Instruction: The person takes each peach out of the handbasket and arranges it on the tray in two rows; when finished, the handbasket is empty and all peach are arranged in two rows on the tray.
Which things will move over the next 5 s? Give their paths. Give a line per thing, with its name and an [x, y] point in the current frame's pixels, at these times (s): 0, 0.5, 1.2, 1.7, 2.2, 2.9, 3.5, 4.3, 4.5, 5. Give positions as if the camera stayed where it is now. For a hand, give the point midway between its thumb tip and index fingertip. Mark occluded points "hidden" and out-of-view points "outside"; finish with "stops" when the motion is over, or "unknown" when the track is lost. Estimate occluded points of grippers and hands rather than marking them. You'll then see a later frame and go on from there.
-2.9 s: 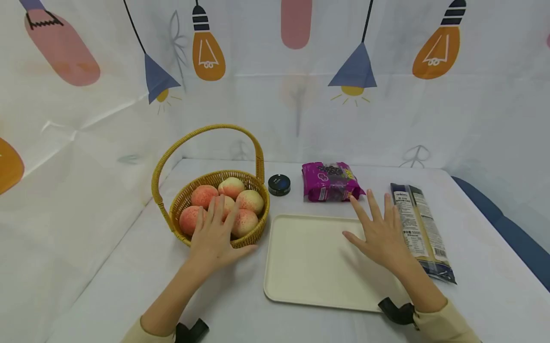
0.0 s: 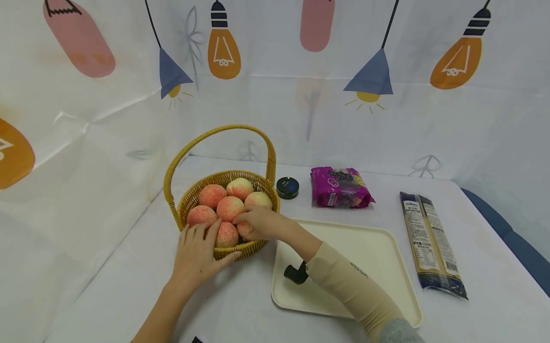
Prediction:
pink and yellow peach: [247, 226] [247, 223] [248, 215] [260, 205] [304, 203] [356, 224] [369, 232] [373, 240] stops
right hand: [238, 232] [241, 235] [241, 224] [257, 213] [296, 211] [350, 228] [365, 234] [369, 237] [369, 237] [352, 226]

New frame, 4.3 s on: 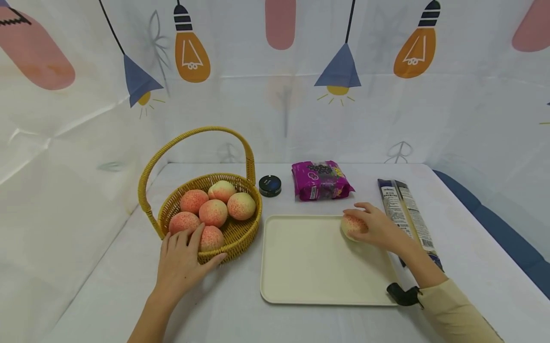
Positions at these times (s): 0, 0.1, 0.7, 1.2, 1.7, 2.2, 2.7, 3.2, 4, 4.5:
pink and yellow peach: [211, 239] [211, 239] [211, 239] [211, 239] [211, 239] [207, 240] [203, 241] [203, 240] [215, 232] [230, 214]
left hand: [212, 242] [212, 242] [212, 241] [212, 240] [209, 240] [205, 241] [197, 244] [198, 244] [201, 243] [208, 244]
right hand: [350, 225] [350, 225] [333, 216] [293, 212] [246, 223] [212, 241] [197, 246] [194, 248] [205, 241] [223, 224]

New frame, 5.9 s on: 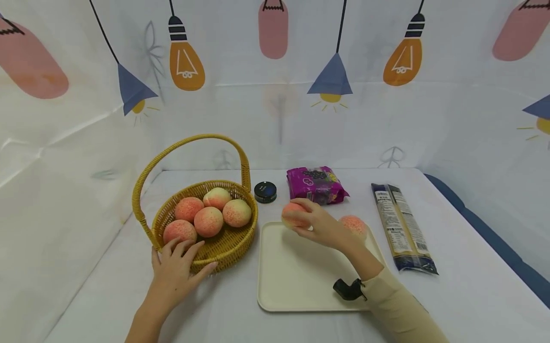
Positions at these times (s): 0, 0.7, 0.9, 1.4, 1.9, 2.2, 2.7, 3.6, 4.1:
pink and yellow peach: [296, 216] [319, 222] [319, 223] [318, 227] stops
right hand: [291, 225] [316, 231] [316, 233] [317, 237] [315, 235] [313, 232] [290, 224] [239, 226] [232, 229]

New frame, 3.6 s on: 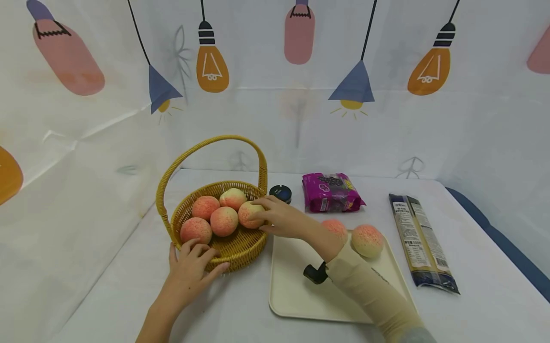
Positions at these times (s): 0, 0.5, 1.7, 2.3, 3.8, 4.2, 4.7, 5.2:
pink and yellow peach: [251, 214] [251, 215] [250, 215] [249, 216] [250, 216] [258, 213] [279, 213] [296, 220]
right hand: [254, 227] [247, 230] [246, 232] [244, 230] [241, 225] [251, 224] [273, 226] [292, 232]

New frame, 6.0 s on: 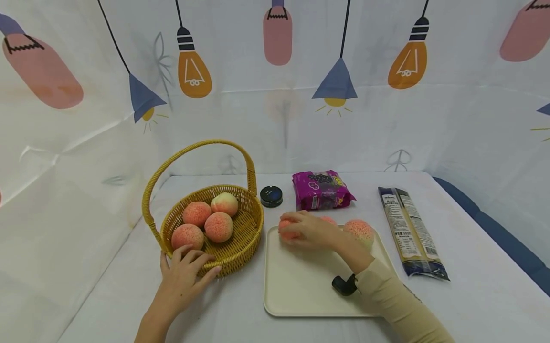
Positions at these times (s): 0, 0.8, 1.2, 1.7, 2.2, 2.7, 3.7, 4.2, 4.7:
right hand: [285, 240] [282, 234] [269, 231] [251, 230] [236, 231] [226, 233] [211, 240] stops

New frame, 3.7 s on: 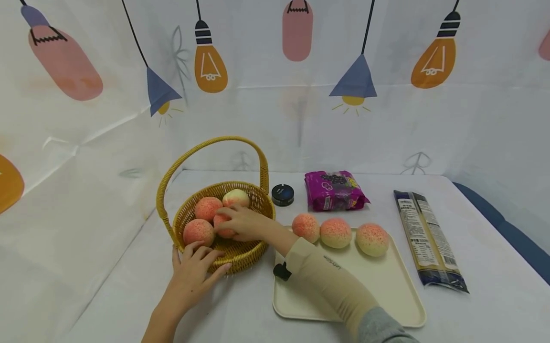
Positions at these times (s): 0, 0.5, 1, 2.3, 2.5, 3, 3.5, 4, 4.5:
pink and yellow peach: [227, 224] [228, 225] [229, 225] [228, 224] [230, 221] [234, 218] [243, 217] [259, 216] [283, 218]
right hand: [222, 237] [221, 235] [221, 236] [221, 234] [222, 232] [227, 230] [235, 229] [253, 230] [277, 230]

